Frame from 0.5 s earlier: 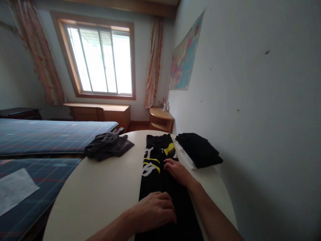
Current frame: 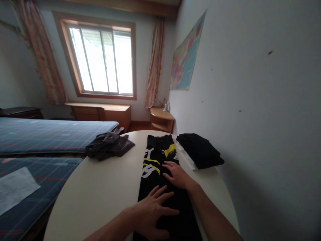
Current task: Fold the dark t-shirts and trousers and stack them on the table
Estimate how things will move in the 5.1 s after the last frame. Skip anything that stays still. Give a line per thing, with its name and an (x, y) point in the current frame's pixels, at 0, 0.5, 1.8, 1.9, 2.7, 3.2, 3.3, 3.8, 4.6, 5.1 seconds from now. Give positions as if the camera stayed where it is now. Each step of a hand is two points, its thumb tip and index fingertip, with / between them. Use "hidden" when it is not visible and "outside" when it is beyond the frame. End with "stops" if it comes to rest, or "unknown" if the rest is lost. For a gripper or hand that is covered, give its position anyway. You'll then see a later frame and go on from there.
black t-shirt with yellow and white print: (161, 179) (163, 187) (162, 182) (166, 187) (161, 178) (160, 176) (160, 176) (159, 177) (165, 183) (160, 186)
left hand: outside/(180, 215) outside (166, 215)/(175, 201) (160, 194)/(166, 182) (156, 184)/(156, 170) (156, 184)/(156, 170) (156, 184)/(156, 170) (155, 184)/(156, 169) (156, 183)/(155, 169) (151, 177)/(151, 164)
right hand: (165, 174)/(162, 166) (167, 169)/(162, 168) (163, 165)/(161, 161) (161, 161)/(160, 158) (147, 144)/(146, 142) (145, 143)/(145, 142) (144, 145)/(143, 145) (143, 144)/(144, 142) (160, 162)/(160, 159) (153, 174)/(155, 162)

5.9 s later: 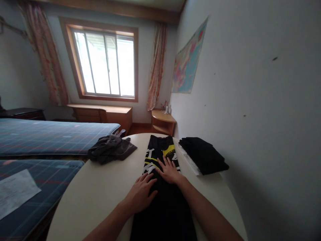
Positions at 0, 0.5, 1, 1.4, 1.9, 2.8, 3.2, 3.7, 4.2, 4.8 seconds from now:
black t-shirt with yellow and white print: (162, 183) (163, 183) (163, 184) (163, 183) (163, 176) (164, 170) (164, 171) (162, 178) (160, 195) (160, 194)
right hand: (156, 169)/(158, 159) outside/(155, 205) outside (165, 227)/(161, 221) (168, 189)/(167, 187) (177, 181)/(176, 163) (174, 181)/(171, 174) (168, 219)/(163, 214) (174, 208)/(176, 200) (177, 205)/(175, 201)

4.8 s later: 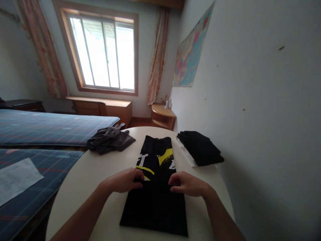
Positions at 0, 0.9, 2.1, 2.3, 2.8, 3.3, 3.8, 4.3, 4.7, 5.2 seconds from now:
black t-shirt with yellow and white print: (156, 182) (155, 163) (151, 193) (151, 194) (151, 193) (152, 194) (152, 184) stops
left hand: (141, 185)/(143, 182) (146, 157)/(147, 153) (140, 179)/(137, 175) (136, 181)/(134, 176) (133, 182)/(134, 178) (133, 181)/(133, 180) (142, 145)/(145, 143) (141, 152)/(140, 142) (139, 152)/(139, 144) (139, 158)/(139, 149)
right hand: (171, 191)/(170, 188) (158, 172)/(159, 170) (163, 176)/(165, 174) (166, 182)/(169, 177) (167, 183)/(168, 179) (171, 183)/(169, 181) (173, 150)/(171, 149) (167, 155)/(168, 145) (169, 153)/(167, 150) (167, 156)/(168, 154)

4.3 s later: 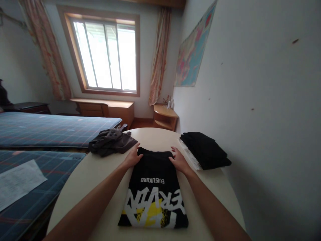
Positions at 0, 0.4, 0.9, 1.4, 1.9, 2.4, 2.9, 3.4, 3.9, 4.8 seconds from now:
black t-shirt with yellow and white print: (154, 186) (154, 185) (154, 186) (155, 186) (155, 187) (156, 200) (156, 199) (157, 169) (157, 170) (157, 173)
left hand: (142, 154)/(142, 143) (141, 154)/(141, 146) (140, 160)/(141, 150) (141, 158)/(139, 149) (142, 159)/(141, 154) (130, 180)/(134, 176) (137, 175)/(134, 173) (143, 167)/(145, 161) (138, 163)/(143, 161) (139, 159)/(140, 156)
right hand: (170, 157)/(170, 147) (172, 156)/(170, 152) (170, 159)/(170, 157) (173, 155)/(175, 150) (175, 166)/(172, 154) (180, 180)/(176, 179) (172, 178)/(175, 179) (178, 168)/(170, 160) (175, 162)/(171, 160) (171, 160)/(172, 157)

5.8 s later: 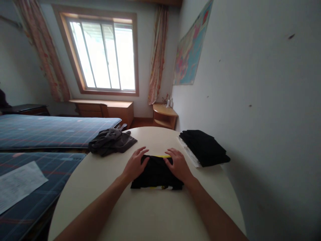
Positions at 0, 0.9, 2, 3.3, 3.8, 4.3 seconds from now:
black t-shirt with yellow and white print: (156, 173) (168, 190) (198, 132) (205, 143) stops
dark gray t-shirt: (112, 142) (112, 142) (112, 142) (114, 140) (116, 141) (130, 145)
left hand: (147, 159)/(149, 152) (147, 195)/(158, 178) (149, 166)/(149, 160) (115, 153)/(116, 152) (126, 154)/(128, 146) (131, 159)/(136, 157)
right hand: (165, 159)/(164, 154) (166, 167)/(172, 169) (197, 124)/(201, 124) (168, 164)/(169, 158) stops

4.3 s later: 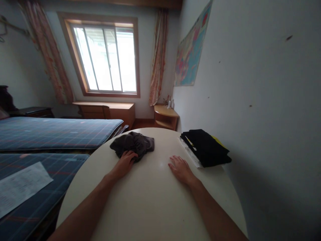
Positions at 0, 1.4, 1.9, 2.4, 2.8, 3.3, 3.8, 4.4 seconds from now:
dark gray t-shirt: (132, 145) (165, 176) (171, 170) (160, 169) (161, 180) (151, 162) (155, 171) (152, 169)
left hand: (133, 159)/(138, 158) (154, 171)/(156, 169) (151, 173)/(153, 167) (128, 143)/(130, 140) (142, 159)/(141, 151) (130, 145)/(130, 144) (138, 154)/(141, 152) (134, 157)/(125, 145)
right hand: (170, 163)/(170, 157) (167, 163)/(166, 156) (188, 149)/(186, 149) (190, 147)/(189, 148) (175, 164)/(173, 159) (176, 162)/(177, 163) (173, 163)/(174, 155) (177, 159)/(180, 148)

